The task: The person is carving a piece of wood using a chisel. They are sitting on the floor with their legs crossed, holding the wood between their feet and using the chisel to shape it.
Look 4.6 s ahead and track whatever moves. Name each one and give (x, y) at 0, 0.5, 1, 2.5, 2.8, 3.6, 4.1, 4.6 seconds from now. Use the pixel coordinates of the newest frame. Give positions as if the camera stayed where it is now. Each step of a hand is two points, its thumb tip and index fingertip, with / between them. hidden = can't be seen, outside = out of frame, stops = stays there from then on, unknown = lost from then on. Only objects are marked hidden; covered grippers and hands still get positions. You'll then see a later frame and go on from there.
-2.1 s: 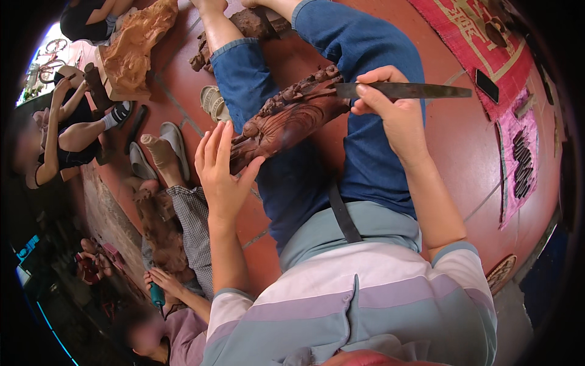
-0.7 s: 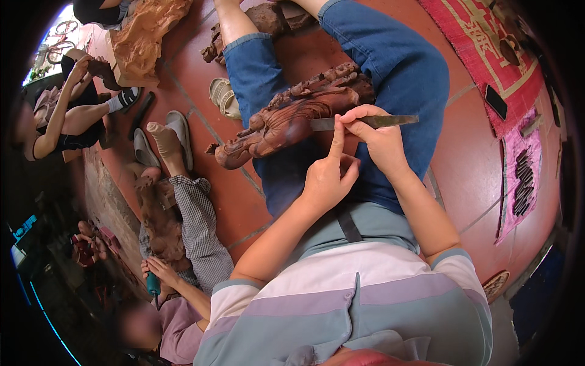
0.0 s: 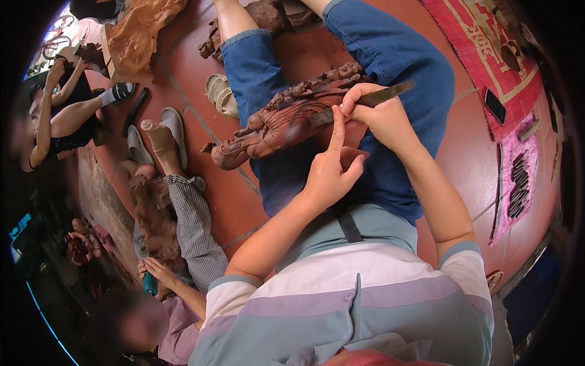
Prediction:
long flat metal chisel: (363, 102) (335, 109) (367, 100) (384, 98) (384, 104) (363, 98) (384, 109) (387, 96)
left hand: (355, 160)/(325, 109) (350, 157)/(294, 124) (364, 157)/(330, 104) (377, 155)/(353, 98) (373, 160)/(347, 106) (373, 155)/(329, 106) (376, 165)/(349, 109) (382, 159)/(348, 102)
right hand: (345, 109)/(347, 112) (315, 120)/(314, 121) (348, 99)/(347, 99) (365, 96)/(362, 92) (364, 104)/(360, 100) (342, 102)/(338, 100) (364, 104)/(362, 102) (368, 98)/(363, 95)

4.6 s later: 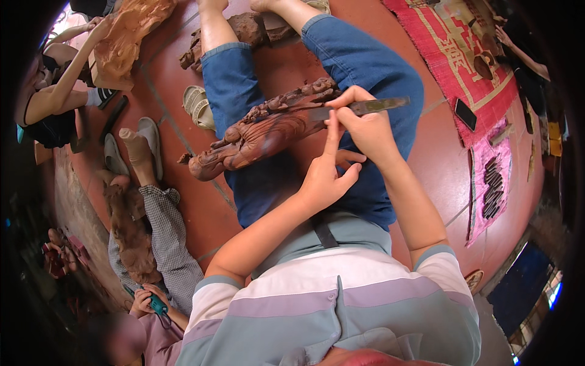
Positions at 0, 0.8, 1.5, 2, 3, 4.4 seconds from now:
dark reddish-brown carved wooden statue: (268, 128) (268, 128) (268, 128) (268, 128) (268, 128) (272, 117)
long flat metal chisel: (358, 108) (353, 95) (375, 113) (356, 129) (383, 118) (359, 83)
left hand: (353, 167)/(321, 113) (355, 160)/(323, 108) (355, 166)/(337, 111) (349, 173)/(327, 126) (346, 163)/(349, 121) (193, 124)/(194, 117)
right hand: (340, 110)/(335, 107) (335, 100)/(329, 99) (353, 110)/(350, 109) (339, 126)/(338, 128) (366, 110)/(362, 109) (332, 85)/(341, 89)

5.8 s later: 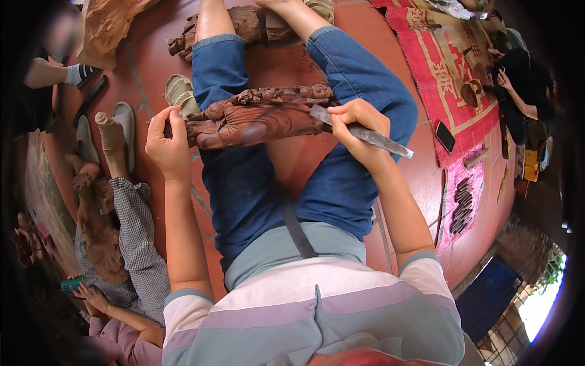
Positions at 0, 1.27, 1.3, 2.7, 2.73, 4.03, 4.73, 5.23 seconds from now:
long flat metal chisel: (361, 132) (338, 104) (342, 105) (336, 97) (335, 96) (356, 98) (331, 91) (351, 93)
right hand: (334, 120)/(343, 123) (313, 101)/(319, 108) (313, 100)/(321, 108) (303, 99)/(313, 104) (306, 99)/(316, 104) (328, 98)/(339, 106) (307, 96)/(321, 102) (319, 97)/(333, 102)

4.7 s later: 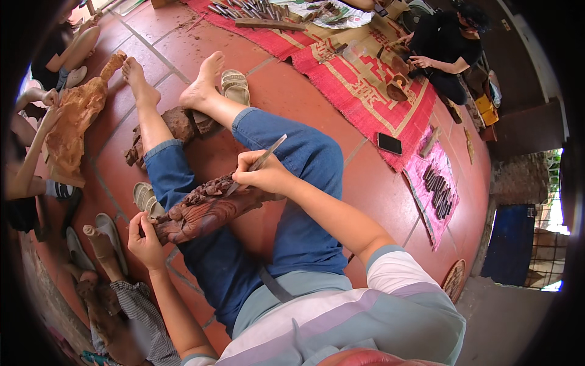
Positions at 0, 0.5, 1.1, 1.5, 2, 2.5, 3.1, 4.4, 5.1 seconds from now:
long flat metal chisel: (256, 165) (273, 158) (253, 161) (253, 162) (273, 159) (271, 156) (259, 166) (284, 175) (277, 176)
left hand: (144, 217)/(145, 212) (144, 218)/(147, 214) (144, 218)/(147, 213) (145, 218)/(148, 214) stops
right hand: (239, 176)/(251, 178) (249, 173)/(262, 172) (236, 174)/(249, 174) (238, 178)/(251, 179) (248, 174)/(262, 173) (253, 171)/(266, 170) (239, 180)/(249, 179) (257, 187)/(264, 187) (254, 190)/(260, 188)

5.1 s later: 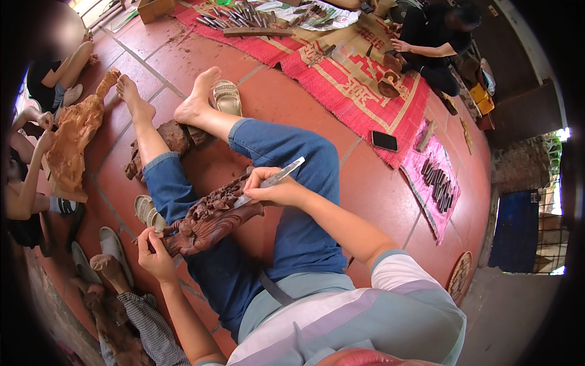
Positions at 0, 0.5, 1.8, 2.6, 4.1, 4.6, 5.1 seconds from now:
long flat metal chisel: (270, 181) (286, 177) (257, 195) (265, 182) (277, 175) (268, 178) (278, 178)
right hand: (248, 195)/(254, 194) (270, 190)/(277, 187) (242, 206)/(249, 205) (250, 192)/(257, 192) (258, 184)/(268, 185) stops

